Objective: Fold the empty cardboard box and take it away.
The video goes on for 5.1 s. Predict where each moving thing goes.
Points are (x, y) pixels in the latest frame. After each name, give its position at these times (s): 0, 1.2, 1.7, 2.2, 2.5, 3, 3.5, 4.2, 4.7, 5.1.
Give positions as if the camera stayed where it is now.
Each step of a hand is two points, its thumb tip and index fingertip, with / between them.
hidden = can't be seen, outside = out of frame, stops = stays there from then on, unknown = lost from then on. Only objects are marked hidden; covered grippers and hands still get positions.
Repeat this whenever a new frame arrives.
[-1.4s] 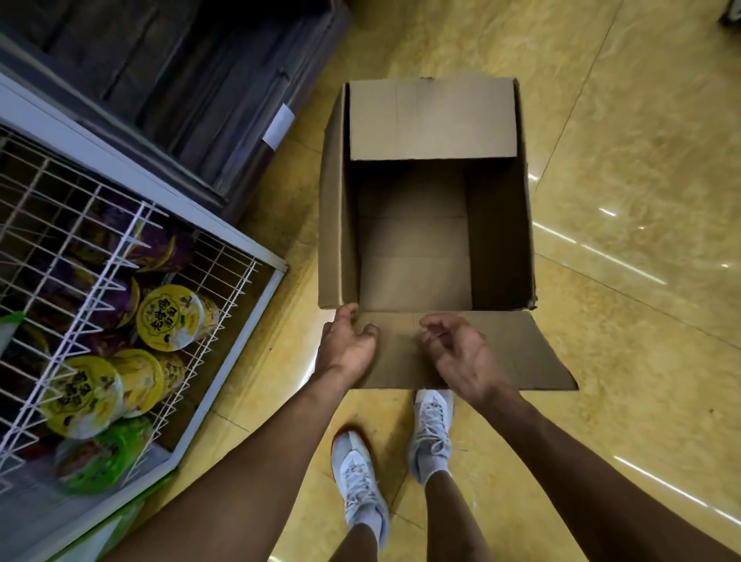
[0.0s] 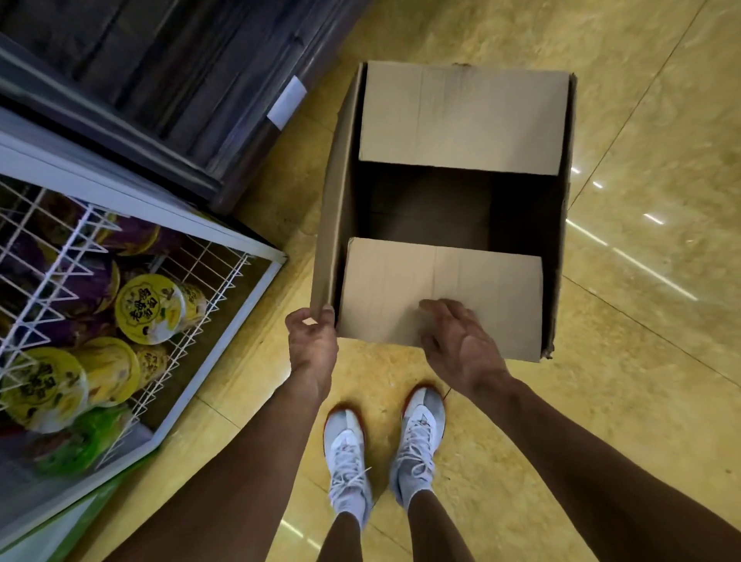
brown cardboard box: (449, 211) (451, 210) (477, 220) (477, 220) (501, 221) (480, 213) (471, 215) (470, 201) (455, 197) (453, 197)
left hand: (327, 308)/(316, 314) (381, 356)/(376, 318) (486, 350)/(469, 307) (493, 352)/(472, 311) (486, 358)/(468, 315) (469, 349)/(452, 305) (446, 342)/(429, 305) (464, 289)/(418, 249) (454, 262)/(437, 182) (440, 196)/(392, 140)
right hand: (425, 332)/(423, 301) (417, 365)/(414, 356) (524, 351)/(506, 357) (555, 349)/(551, 352) (570, 360)/(572, 355) (557, 376)/(570, 332) (471, 367)/(475, 335) (480, 309)/(488, 283) (460, 248)/(460, 220) (495, 189)/(527, 163)

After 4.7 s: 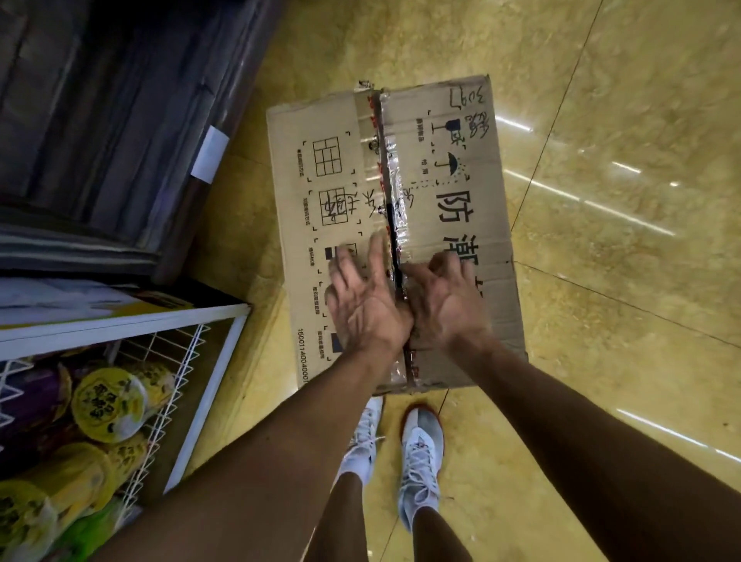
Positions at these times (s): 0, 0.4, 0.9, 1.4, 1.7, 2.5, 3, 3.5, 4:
brown cardboard box: (394, 238) (392, 237) (396, 235) (460, 279) (556, 313) outside outside outside outside
left hand: (408, 303)/(370, 228) (379, 237)/(316, 188) (371, 231)/(307, 176) (434, 258)/(382, 175) (534, 274)/(497, 176) outside outside outside outside
right hand: (409, 290)/(404, 258) (433, 222)/(460, 187) (440, 227)/(481, 174) (518, 280)/(584, 238) (624, 332)/(712, 300) outside outside outside outside

